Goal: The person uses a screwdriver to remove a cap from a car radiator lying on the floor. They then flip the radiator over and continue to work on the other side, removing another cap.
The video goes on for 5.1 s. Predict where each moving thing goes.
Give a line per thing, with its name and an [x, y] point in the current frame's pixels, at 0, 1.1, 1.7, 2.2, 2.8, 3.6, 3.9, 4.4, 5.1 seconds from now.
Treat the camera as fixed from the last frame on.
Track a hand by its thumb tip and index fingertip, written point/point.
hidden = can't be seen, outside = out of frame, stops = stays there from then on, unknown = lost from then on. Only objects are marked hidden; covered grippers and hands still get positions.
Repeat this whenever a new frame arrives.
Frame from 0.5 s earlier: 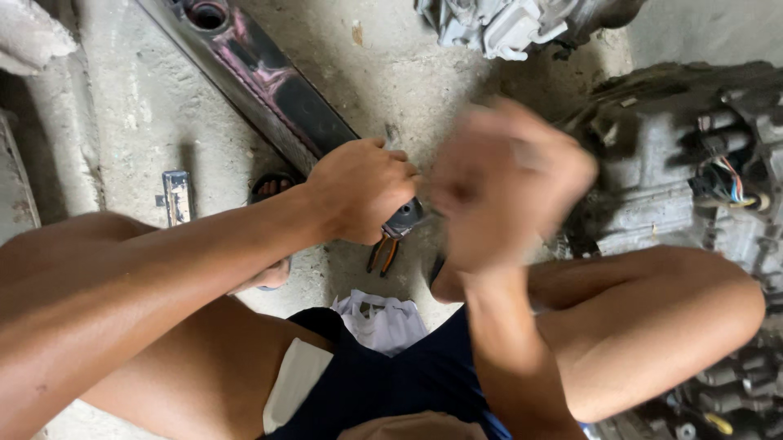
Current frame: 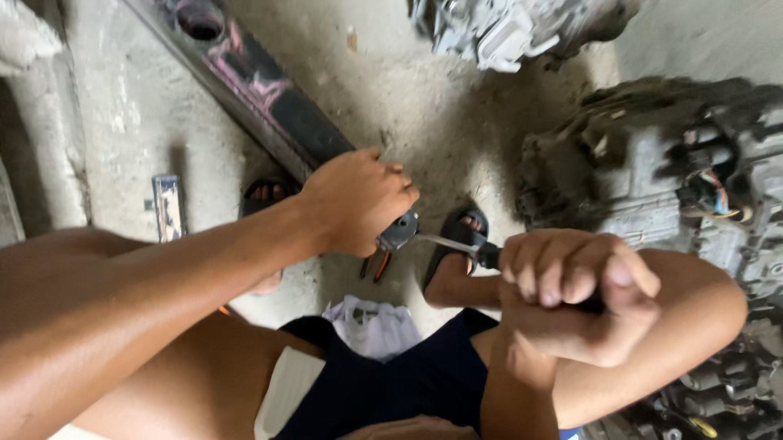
black-handled screwdriver: [511, 260] [475, 221] [515, 267] [507, 275] [482, 255] [467, 227] [508, 264] [466, 235] [520, 258]
left hand: [362, 224]/[391, 202] [376, 226]/[393, 211] [364, 228]/[396, 204] [362, 224]/[383, 215] [361, 233]/[382, 219] [359, 227]/[377, 212] [350, 228]/[377, 209] stops
right hand: [623, 272]/[576, 307] [546, 182]/[518, 226] [649, 287]/[588, 310] [633, 318]/[582, 332] [555, 247]/[515, 274] [554, 174]/[506, 225] [635, 276]/[574, 297] [609, 192]/[525, 217] [665, 261]/[603, 291]

